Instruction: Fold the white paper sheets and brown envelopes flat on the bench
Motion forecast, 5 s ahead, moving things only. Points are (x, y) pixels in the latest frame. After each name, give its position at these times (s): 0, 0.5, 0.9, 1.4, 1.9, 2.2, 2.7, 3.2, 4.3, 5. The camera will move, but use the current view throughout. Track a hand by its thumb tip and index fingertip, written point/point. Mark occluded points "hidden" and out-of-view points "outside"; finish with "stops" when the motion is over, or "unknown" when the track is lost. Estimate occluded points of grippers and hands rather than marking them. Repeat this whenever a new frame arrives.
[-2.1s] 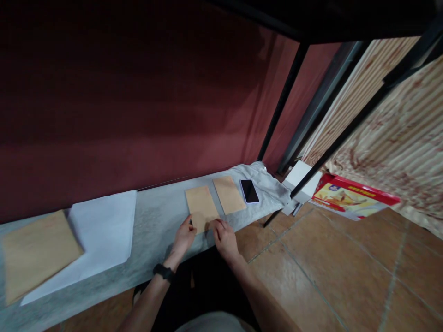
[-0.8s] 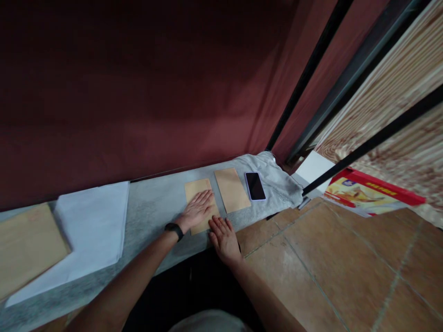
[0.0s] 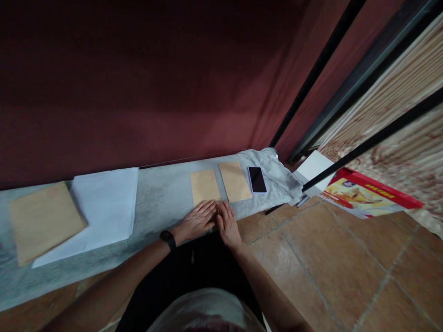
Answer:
left hand: (215, 224)/(219, 207) (207, 242)/(212, 220) (208, 243)/(213, 220) (208, 243)/(214, 220) (207, 242)/(213, 219) (202, 239)/(207, 221) (211, 219)/(213, 207) (213, 195)/(214, 186) (204, 234)/(211, 216) (205, 234)/(210, 217)
right hand: (219, 218)/(218, 204) (214, 221)/(210, 211) (205, 201)/(207, 188) (205, 196)/(209, 185) (211, 223)/(211, 208) (216, 229)/(216, 213) (215, 228)/(213, 214) (215, 227)/(213, 213) (218, 223)/(215, 214) (219, 208)/(221, 205)

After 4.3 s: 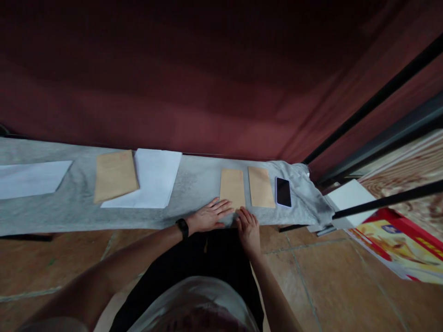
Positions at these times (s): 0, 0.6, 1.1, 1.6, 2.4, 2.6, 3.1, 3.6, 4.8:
small brown envelope: (233, 189) (233, 188) (240, 184) (260, 185) stops
left hand: (224, 226)/(233, 212) (224, 226)/(233, 212) (223, 219)/(231, 204) (222, 218)/(229, 205) (247, 208)/(250, 196) (250, 208)/(252, 196) (253, 207)/(254, 196) (252, 209)/(255, 198) (233, 225)/(238, 212)
right hand: (239, 220)/(237, 211) (242, 206)/(244, 205) (249, 202)/(251, 204) (271, 200)/(275, 200) (272, 201)/(275, 202) (271, 203)/(272, 203) (270, 204)/(269, 203) (270, 204)/(267, 202) (250, 196)/(259, 187)

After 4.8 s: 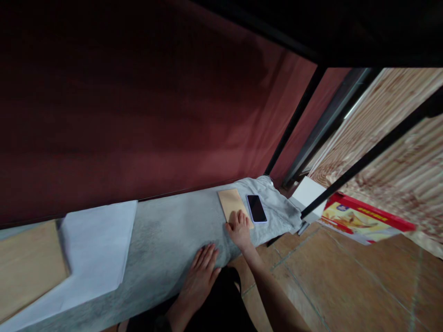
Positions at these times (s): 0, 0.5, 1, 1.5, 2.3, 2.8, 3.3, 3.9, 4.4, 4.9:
white paper sheet: (93, 254) (93, 254) (88, 257) (89, 260) (91, 267) (167, 254) (186, 241) (185, 239) (188, 241) (187, 243)
left hand: (216, 269)/(219, 251) (188, 266)/(188, 247) (131, 273)/(111, 262) (115, 289)/(111, 278) (108, 306)/(126, 283) (188, 284)/(199, 269) (173, 286)/(177, 270) (187, 244)/(188, 230) (181, 223)/(177, 213) (179, 219)/(171, 209)
right hand: (228, 225)/(234, 212) (227, 216)/(231, 206) (226, 216)/(230, 206) (204, 246)/(203, 233) (205, 246)/(204, 234) (206, 245)/(201, 237) (212, 246)/(209, 239) (199, 236)/(197, 226) (196, 219)/(200, 209) (195, 211)/(199, 202)

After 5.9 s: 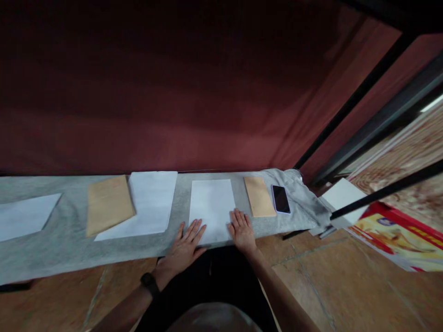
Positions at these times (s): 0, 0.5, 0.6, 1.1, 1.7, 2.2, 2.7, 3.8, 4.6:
left hand: (202, 244)/(205, 227) (190, 246)/(205, 234) (190, 249)/(205, 236) (194, 252)/(207, 237) (191, 239)/(193, 225) (191, 220)/(191, 223) (190, 219)/(187, 208) (216, 224)/(217, 211) (217, 224)/(217, 210)
right hand: (230, 225)/(231, 212) (238, 230)/(232, 220) (242, 230)/(233, 222) (244, 232)/(237, 223) (240, 228)/(235, 224) (235, 215)/(234, 216) (235, 215)/(237, 204) (223, 217)/(225, 206) (219, 210)/(220, 199)

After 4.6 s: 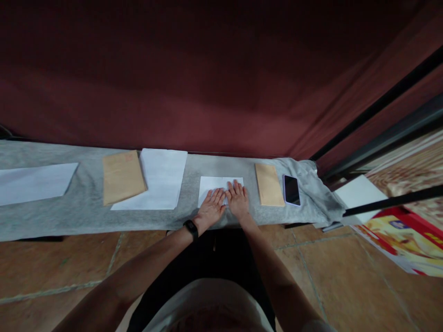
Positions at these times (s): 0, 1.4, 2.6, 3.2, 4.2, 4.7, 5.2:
left hand: (225, 207)/(226, 194) (214, 191)/(215, 180) (210, 193)/(205, 182) (217, 207)/(212, 193) (230, 202)/(229, 189) (207, 193)/(202, 185) (209, 193)/(208, 190)
right hand: (228, 193)/(229, 184) (219, 188)/(222, 179) (233, 201)/(240, 191) (233, 202)/(241, 191) (233, 203)/(239, 192) (232, 203)/(239, 192) (225, 209)/(232, 193)

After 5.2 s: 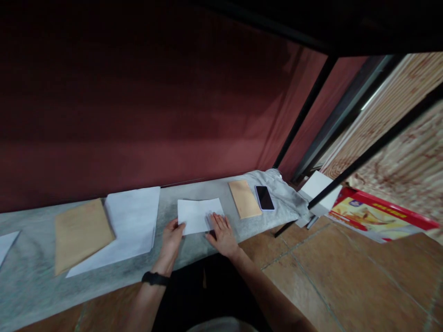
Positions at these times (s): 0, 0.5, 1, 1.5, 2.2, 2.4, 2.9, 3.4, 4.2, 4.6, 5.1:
white paper sheet: (201, 216) (202, 206) (201, 210) (203, 202) (197, 237) (204, 227) (201, 229) (200, 229) stops
left hand: (186, 222)/(185, 220) (184, 219)/(180, 215) (184, 224)/(177, 215) (182, 217)/(178, 216) (200, 229)/(203, 220) (203, 222)/(206, 213) (214, 223)/(216, 214) (193, 221)/(194, 211) (177, 255)/(197, 233) (185, 258)/(201, 240) (173, 255)/(197, 242)
right hand: (207, 234)/(211, 216) (212, 208)/(204, 204) (216, 212)/(212, 209) (214, 210)/(213, 205) (211, 242)/(203, 231) (217, 230)/(211, 217) (216, 240)/(208, 223) (214, 240)/(209, 225) (217, 248)/(209, 233) (219, 248)/(208, 239) (209, 212)/(205, 205)

